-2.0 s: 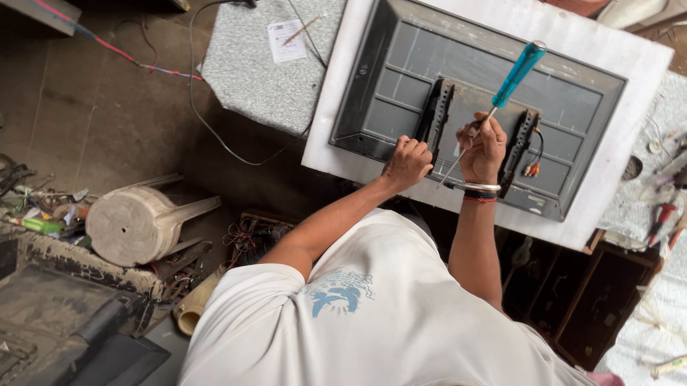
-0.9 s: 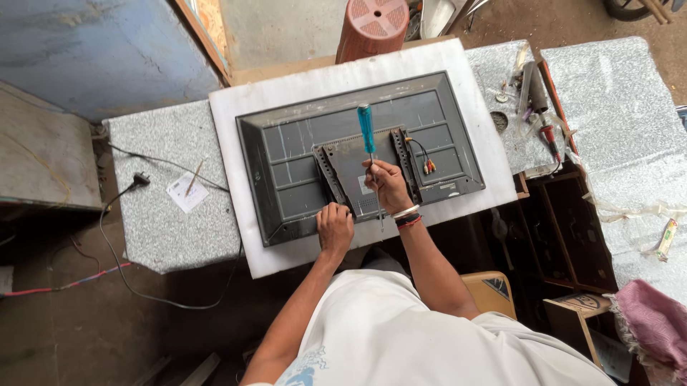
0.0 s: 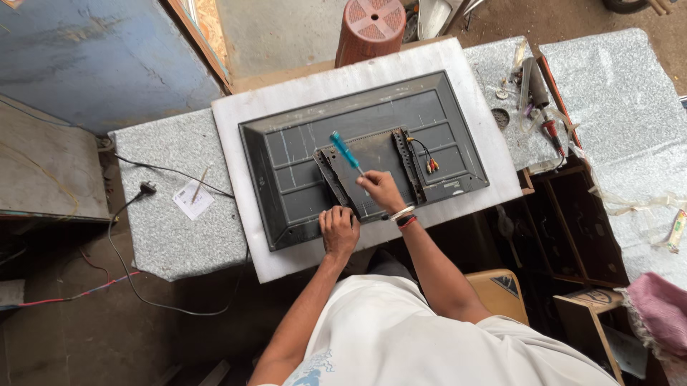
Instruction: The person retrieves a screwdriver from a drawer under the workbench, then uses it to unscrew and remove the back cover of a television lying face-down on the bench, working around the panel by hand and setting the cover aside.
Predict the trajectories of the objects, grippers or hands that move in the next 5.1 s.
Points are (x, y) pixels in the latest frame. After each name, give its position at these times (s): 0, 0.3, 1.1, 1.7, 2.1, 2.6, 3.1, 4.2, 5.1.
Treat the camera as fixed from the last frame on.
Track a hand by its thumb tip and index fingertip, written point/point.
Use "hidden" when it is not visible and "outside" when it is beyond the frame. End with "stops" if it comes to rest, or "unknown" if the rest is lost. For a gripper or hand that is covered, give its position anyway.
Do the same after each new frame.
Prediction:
teal-handled screwdriver: (357, 167) (345, 181) (346, 182) (349, 181) (350, 180) (351, 181) (350, 179) (351, 177) (380, 185)
black metal mounting bracket: (334, 182) (334, 182) (334, 182) (331, 182) (330, 179) (332, 182) (330, 183) (330, 179) (294, 198)
left hand: (356, 217)/(350, 211) (356, 215)/(348, 211) (357, 215)/(350, 210) (357, 215)/(351, 211) (356, 216)/(351, 211) (357, 215)/(349, 210) (354, 216)/(349, 210) (355, 216)/(350, 212) (283, 196)/(285, 194)
right hand: (353, 177)/(353, 180) (338, 195)/(346, 189) (337, 198)/(344, 194) (342, 198)/(345, 195) (342, 198)/(344, 193) (345, 197)/(346, 192) (345, 196)/(345, 191) (345, 195)/(345, 190) (351, 176)/(361, 181)

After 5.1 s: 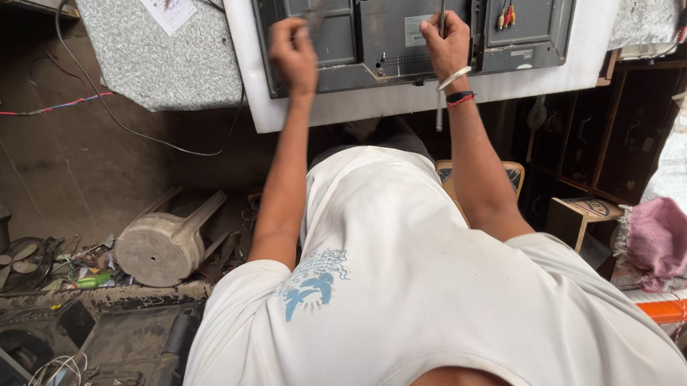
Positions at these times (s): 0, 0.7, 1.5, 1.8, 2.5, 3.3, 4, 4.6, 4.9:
teal-handled screwdriver: (442, 24) (393, 29) (399, 4) outside outside outside outside outside outside
black metal mounting bracket: (312, 19) (211, 38) (216, 34) stops
left hand: (298, 11)/(302, 8) (192, 58)/(179, 47) outside outside outside outside outside outside outside
right hand: outside/(416, 10) (374, 41)/(382, 52) (390, 17)/(396, 9) outside outside outside outside outside unknown

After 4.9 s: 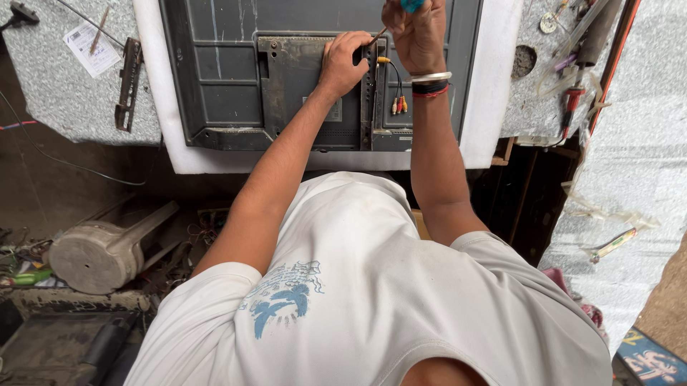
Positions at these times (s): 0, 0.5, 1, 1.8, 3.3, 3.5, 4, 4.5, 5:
teal-handled screwdriver: (395, 27) (396, 26) (359, 36) (375, 20) (372, 16) (373, 13) (373, 18) (377, 8) (375, 14)
left hand: (375, 51)/(384, 25) (372, 53)/(380, 25) (378, 51)/(372, 29) (377, 38)/(371, 27) (376, 38)/(365, 28) (375, 41)/(365, 30) (374, 40)/(365, 28) (374, 39)/(365, 25) (373, 39)/(370, 26)

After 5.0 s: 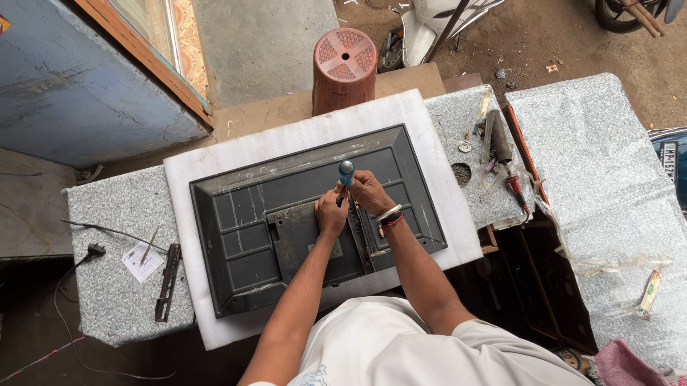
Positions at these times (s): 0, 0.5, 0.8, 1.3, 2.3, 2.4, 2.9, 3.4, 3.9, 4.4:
teal-handled screwdriver: (345, 181) (346, 186) (344, 184) (347, 174) (357, 176) (361, 176) (399, 168) (388, 163) (362, 160) (362, 179)
left hand: (350, 195)/(345, 187) (350, 194)/(343, 187) (350, 194)/(343, 188) (349, 195)/(345, 190) (349, 195)/(345, 192) (349, 195)/(346, 192) (344, 192)/(342, 192) (230, 223)/(229, 220) (170, 274)/(170, 277) (241, 239)/(238, 236)
right hand: (343, 179)/(334, 179) (348, 180)/(334, 177) (338, 187)/(336, 179) (339, 177)/(337, 170) (358, 168)/(345, 171) (363, 169)/(350, 172) (400, 169)/(383, 166) (393, 162)/(377, 164) (368, 169)/(357, 167) (367, 175)/(355, 171)

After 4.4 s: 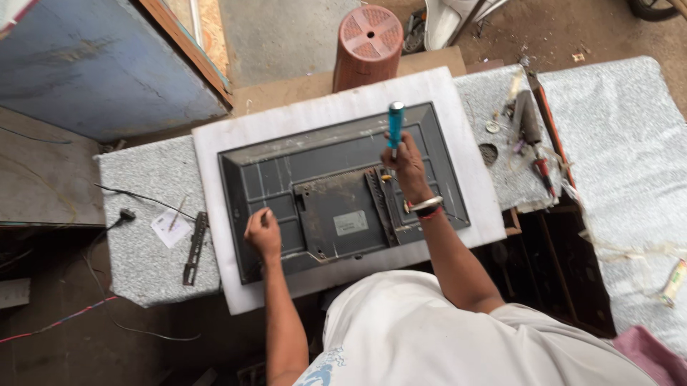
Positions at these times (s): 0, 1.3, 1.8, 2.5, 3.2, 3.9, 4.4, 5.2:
teal-handled screwdriver: (394, 148) (432, 206) (428, 190) (413, 197) (402, 202) (410, 201) (427, 214) (416, 227)
left hand: (269, 207)/(266, 204) (386, 219)/(373, 196) (389, 229)/(387, 210) (390, 227)/(387, 216) (394, 236)/(386, 214) (395, 235)/(391, 214) (397, 241)/(388, 218) (397, 243)/(394, 234)
right hand: (400, 143)/(388, 140) (429, 209)/(468, 169) (425, 193)/(446, 153) (410, 205)/(414, 171) (398, 207)/(398, 191) (407, 208)/(405, 193) (422, 218)/(424, 205) (411, 227)/(415, 223)

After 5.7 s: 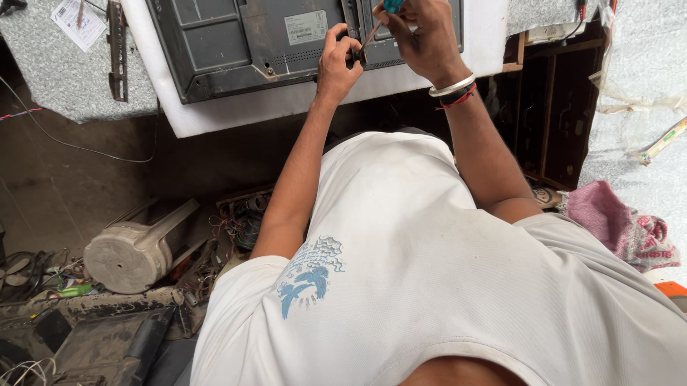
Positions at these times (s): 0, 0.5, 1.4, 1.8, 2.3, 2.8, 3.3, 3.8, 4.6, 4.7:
teal-handled screwdriver: (388, 14) (387, 12) (358, 26) (351, 33) (372, 25) (364, 15) (362, 23) (365, 14) (356, 9) (356, 16)
left hand: (369, 52)/(366, 41) (370, 52)/(366, 41) (367, 41)/(357, 14) (366, 43)/(348, 24) (367, 46)/(358, 28) (365, 45)/(356, 29) stops
right hand: (383, 14)/(387, 7) (382, 14)/(386, 8) (361, 32)/(353, 14) (368, 37)/(342, 27) (365, 27)/(354, 34) (361, 41)/(351, 25) (368, 34)/(357, 29) (369, 32)/(357, 18) (355, 17)/(344, 6) (355, 14)/(347, 19)

